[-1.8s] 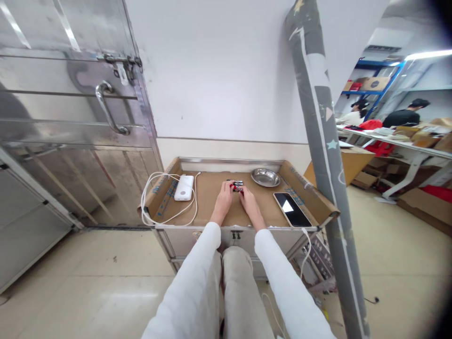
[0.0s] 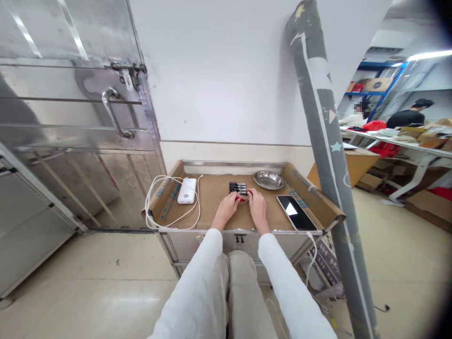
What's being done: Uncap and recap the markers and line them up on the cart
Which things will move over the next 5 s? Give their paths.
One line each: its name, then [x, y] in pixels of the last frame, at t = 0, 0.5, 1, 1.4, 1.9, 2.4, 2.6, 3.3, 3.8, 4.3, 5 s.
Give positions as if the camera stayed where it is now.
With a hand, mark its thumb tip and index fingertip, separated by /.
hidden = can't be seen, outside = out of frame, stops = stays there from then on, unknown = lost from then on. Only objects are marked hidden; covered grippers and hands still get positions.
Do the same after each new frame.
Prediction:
left hand: [238, 199]/[241, 200] [233, 200]/[238, 198] [234, 199]/[233, 198] [231, 198]/[231, 199] [223, 198]/[218, 190] [224, 196]/[221, 189] [223, 195]/[223, 190] [236, 199]/[235, 199] [235, 192]/[235, 192] [236, 191]/[236, 192] [235, 194]/[238, 189]
right hand: [250, 193]/[248, 193] [244, 197]/[240, 199] [245, 199]/[241, 196] [248, 200]/[242, 200] [249, 198]/[250, 194] [251, 199]/[249, 195] [248, 199]/[244, 198] [245, 198]/[244, 199] [242, 191]/[241, 190] stops

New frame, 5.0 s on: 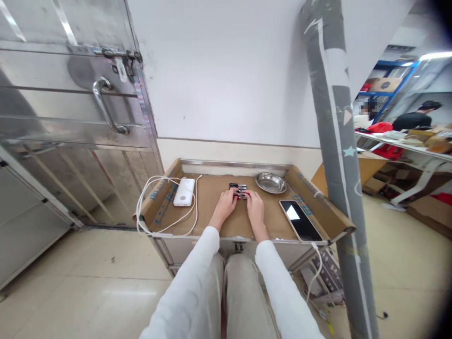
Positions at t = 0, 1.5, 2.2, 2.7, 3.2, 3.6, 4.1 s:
red-capped marker: [239, 194] [217, 191] stops
left hand: [236, 197]/[239, 192] [221, 192]/[222, 191] [236, 197]/[236, 197] [235, 196]/[237, 198] [236, 196]/[239, 196] [240, 201]/[241, 196] [236, 196]/[237, 194]

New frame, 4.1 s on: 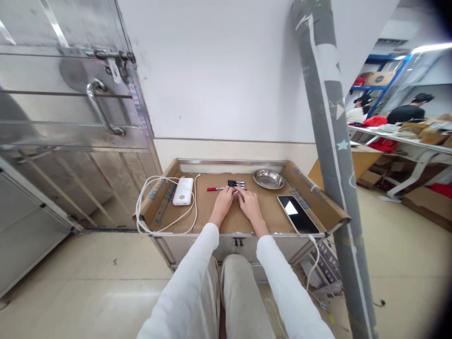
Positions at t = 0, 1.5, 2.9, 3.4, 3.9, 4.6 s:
black-capped marker: [235, 192] [216, 191] stops
black-capped marker: [237, 187] [237, 187] [237, 196] [230, 192] [220, 192] [219, 193]
left hand: [235, 193]/[236, 191] [234, 194]/[232, 193] [240, 198]/[238, 198] [232, 193]/[231, 191] [219, 196]/[220, 192] [219, 195]/[218, 193]
right hand: [240, 195]/[235, 188] [244, 196]/[242, 194] [247, 190]/[244, 189] [239, 196]/[236, 183] stops

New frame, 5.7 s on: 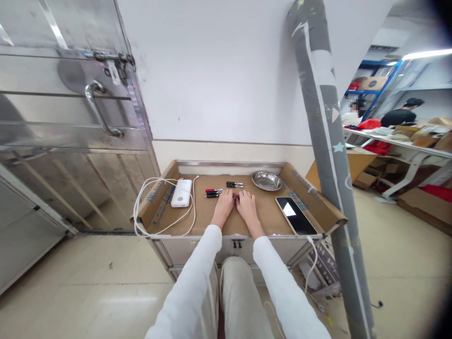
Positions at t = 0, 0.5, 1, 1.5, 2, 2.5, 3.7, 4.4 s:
black-capped marker: [234, 186] [234, 186] [234, 186] [234, 186] [235, 186] [235, 190] [217, 197] [214, 199]
left hand: [233, 196]/[235, 197] [232, 194]/[235, 193] [232, 194]/[235, 192] [227, 197]/[232, 186] [238, 196]/[240, 188] [241, 197]/[243, 191] [218, 198]/[219, 195] [221, 199]/[222, 194]
right hand: [238, 198]/[239, 198] [240, 196]/[240, 197] [243, 193]/[241, 193] [238, 194]/[237, 193] [242, 191]/[241, 189] [244, 191]/[243, 188] [239, 199]/[233, 190] [238, 198]/[233, 192]

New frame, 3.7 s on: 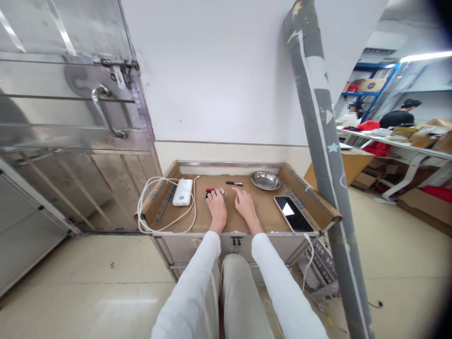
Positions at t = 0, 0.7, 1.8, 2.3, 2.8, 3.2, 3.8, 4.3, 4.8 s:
black-capped marker: [234, 183] [234, 183] [234, 183] [234, 183] [234, 183] [234, 182] [235, 190] [232, 192] [225, 192]
left hand: [218, 197]/[219, 194] [221, 198]/[222, 193] [232, 191]/[233, 192] [232, 191]/[233, 192] [233, 191]/[234, 191] [233, 189]/[235, 185] [242, 199]/[244, 194] [229, 194]/[230, 193] [227, 193]/[227, 191]
right hand: [239, 198]/[232, 189] [237, 197]/[232, 191] [242, 191]/[240, 189] [242, 192]/[240, 192] [239, 191]/[238, 192] [245, 190]/[243, 190] [244, 189]/[240, 187] [242, 190]/[239, 190] [236, 197]/[231, 184]

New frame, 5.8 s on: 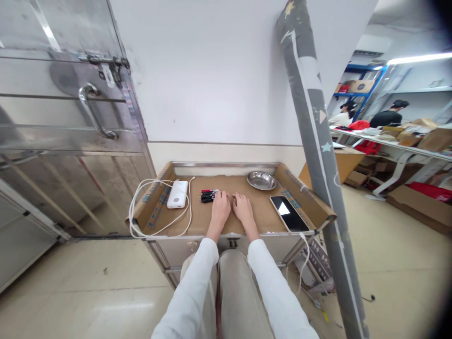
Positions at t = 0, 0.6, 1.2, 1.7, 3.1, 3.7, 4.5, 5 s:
left hand: [225, 199]/[228, 198] [230, 200]/[232, 201] [216, 200]/[214, 196] [226, 199]/[228, 197] [224, 191]/[225, 189] [221, 192]/[224, 188] [227, 197]/[233, 195] [230, 198]/[234, 197]

